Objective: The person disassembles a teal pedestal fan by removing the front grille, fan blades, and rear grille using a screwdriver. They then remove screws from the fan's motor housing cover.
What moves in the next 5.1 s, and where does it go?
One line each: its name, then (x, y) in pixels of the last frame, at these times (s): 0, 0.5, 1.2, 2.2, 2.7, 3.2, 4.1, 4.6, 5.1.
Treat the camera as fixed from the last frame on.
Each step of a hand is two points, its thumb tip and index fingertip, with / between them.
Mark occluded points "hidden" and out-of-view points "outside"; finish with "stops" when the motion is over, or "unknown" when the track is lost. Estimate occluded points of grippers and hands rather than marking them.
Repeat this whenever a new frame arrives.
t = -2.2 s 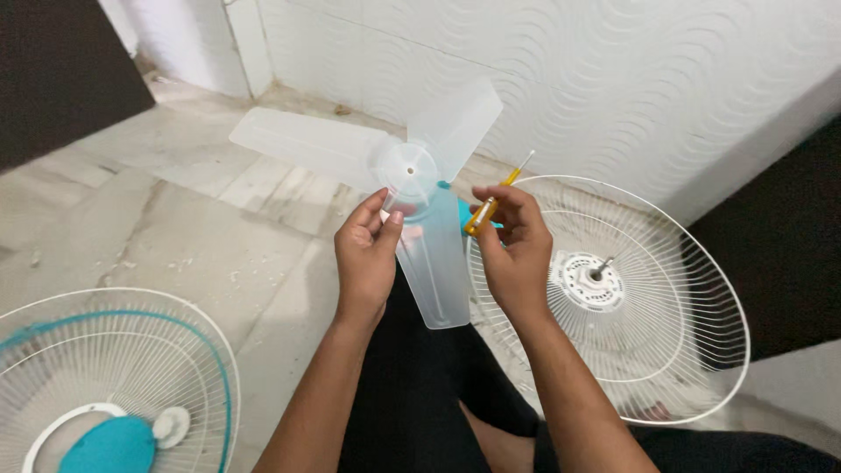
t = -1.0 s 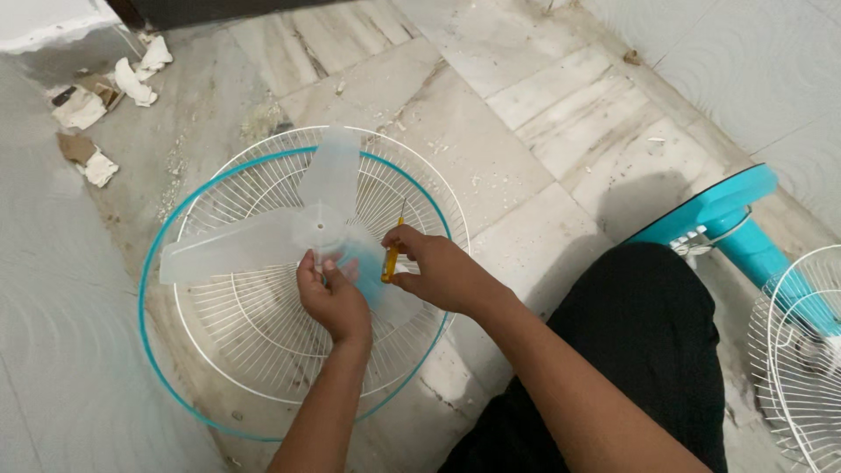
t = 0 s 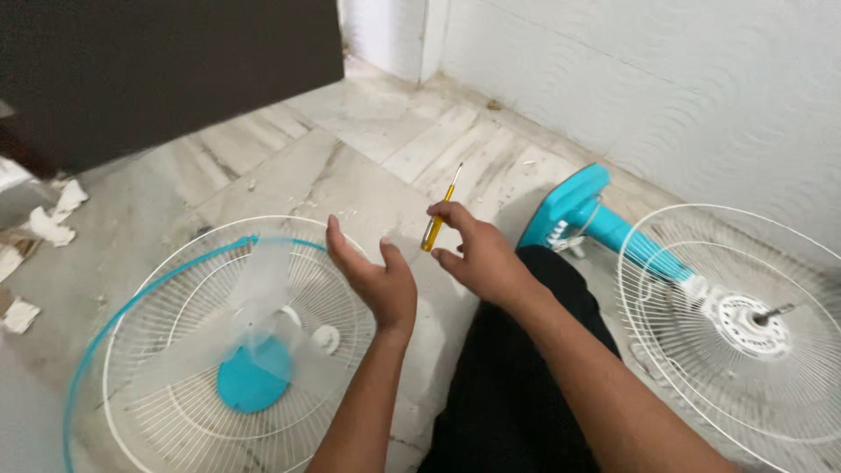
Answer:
yellow screwdriver: (439, 217) (791, 263) outside (834, 364) (822, 358) (827, 358) stops
left hand: (383, 243)/(329, 219) (700, 258)/(686, 213) (778, 354)/(777, 300) (772, 359)/(764, 328) (761, 358)/(766, 344) (759, 359)/(784, 299) (749, 362)/(787, 314) (784, 364)/(790, 308) (785, 358)/(792, 312)
right hand: (434, 254)/(433, 209) (758, 281)/(792, 254) (833, 365)/outside (811, 371)/(832, 356) (791, 376)/(821, 355) (790, 367)/(832, 353) (807, 368)/outside stops

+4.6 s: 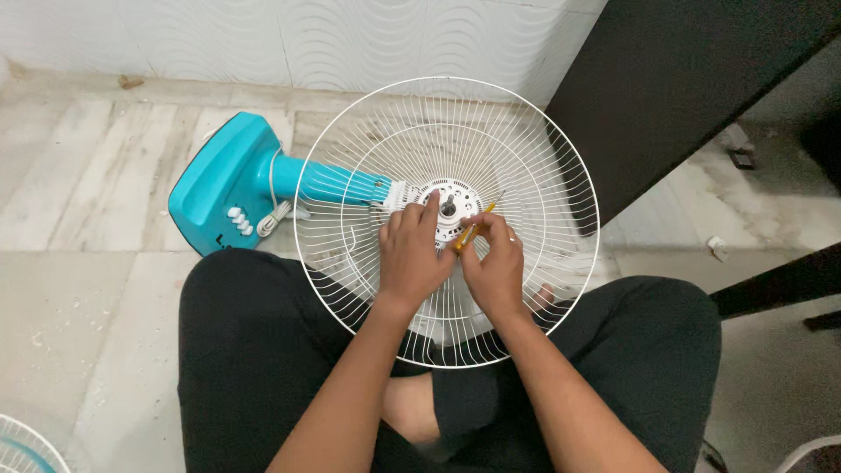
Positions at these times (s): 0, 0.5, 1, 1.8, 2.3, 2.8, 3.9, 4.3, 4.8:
left hand: (453, 245)/(433, 193) (453, 238)/(438, 193) (448, 245)/(429, 223) (451, 242)/(430, 220) (448, 246)/(431, 195) (451, 245)/(430, 211) (451, 245)/(432, 200) (449, 247)/(434, 220) (448, 248)/(426, 207)

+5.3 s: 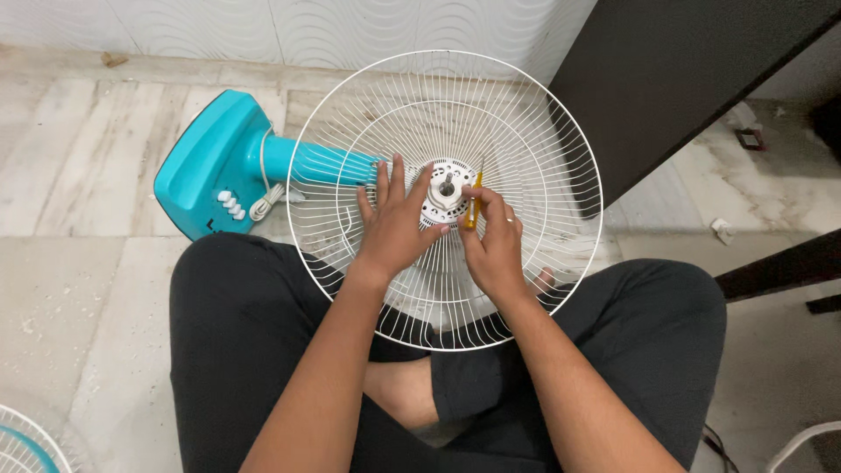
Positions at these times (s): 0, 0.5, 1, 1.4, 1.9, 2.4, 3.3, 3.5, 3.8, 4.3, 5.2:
left hand: (447, 232)/(428, 168) (450, 230)/(425, 177) (449, 230)/(430, 197) (450, 232)/(434, 168) (450, 232)/(427, 160) (450, 232)/(422, 167) (451, 228)/(426, 191) (449, 229)/(421, 168) (450, 230)/(427, 188) (448, 227)/(429, 194) (448, 233)/(428, 169)

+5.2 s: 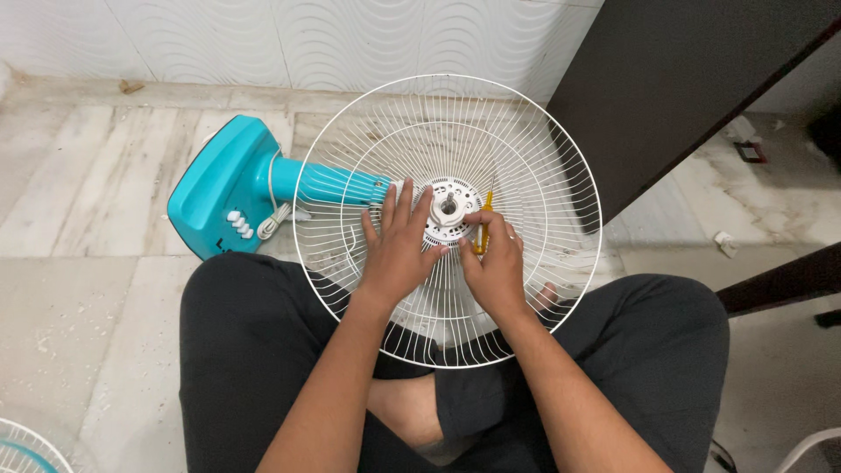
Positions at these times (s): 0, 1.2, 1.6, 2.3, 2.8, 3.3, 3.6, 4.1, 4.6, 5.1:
left hand: (447, 251)/(427, 190) (447, 252)/(429, 184) (447, 256)/(427, 186) (447, 251)/(422, 179) (448, 250)/(422, 184) (447, 252)/(417, 185) (446, 250)/(426, 204) (448, 250)/(422, 194) (449, 250)/(419, 184) (441, 226)/(425, 209)

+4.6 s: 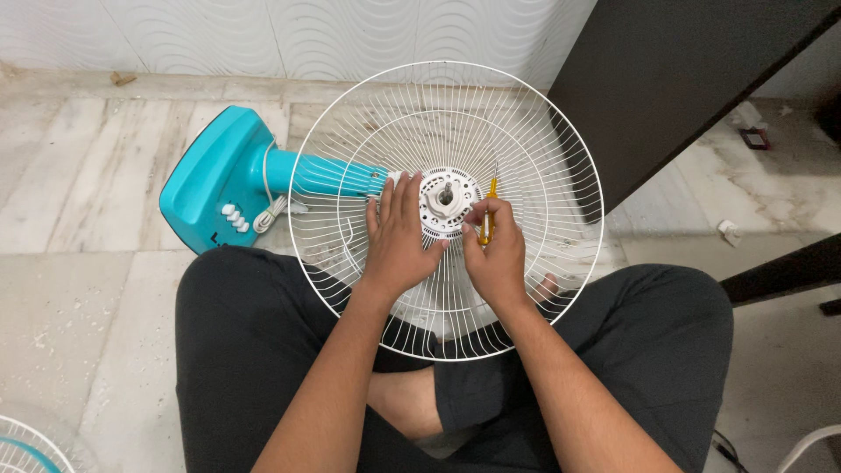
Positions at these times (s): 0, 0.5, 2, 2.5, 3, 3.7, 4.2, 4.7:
yellow screwdriver: (489, 210) (480, 208) (351, 125) outside outside outside outside (273, 118)
white plastic ring lock nut: (445, 198) (442, 198) (292, 131) outside outside outside outside outside
left hand: (447, 244)/(416, 176) (439, 219)/(422, 202) (265, 163)/(238, 121) outside outside outside outside (230, 191)/(219, 169)
right hand: (466, 225)/(478, 207) (457, 225)/(470, 203) (315, 133)/(337, 114) outside outside outside outside (262, 164)/(255, 122)

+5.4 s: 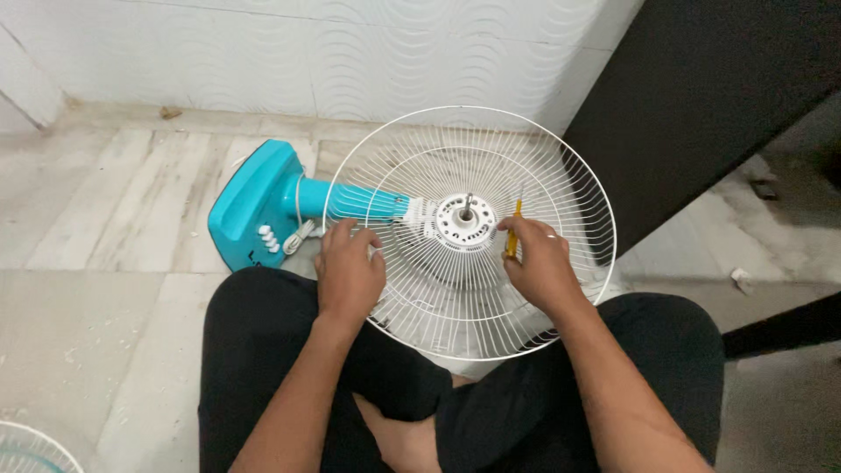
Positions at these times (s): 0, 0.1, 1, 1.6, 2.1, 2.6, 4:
yellow screwdriver: (514, 229) (516, 231) (517, 244) (609, 230) (639, 181) (477, 83) outside
white wire rear fan grille: (465, 221) (465, 221) (467, 231) (468, 228) (457, 186) (298, 102) outside
left hand: (379, 255)/(376, 244) (375, 257)/(372, 239) (362, 266)/(325, 226) (357, 264)/(318, 223) (309, 233)/(271, 180) (67, 172)/outside outside
right hand: (505, 260)/(501, 228) (505, 261)/(504, 228) (505, 271)/(505, 241) (581, 245)/(600, 217) (605, 188)/(622, 167) (445, 87)/(452, 56) outside

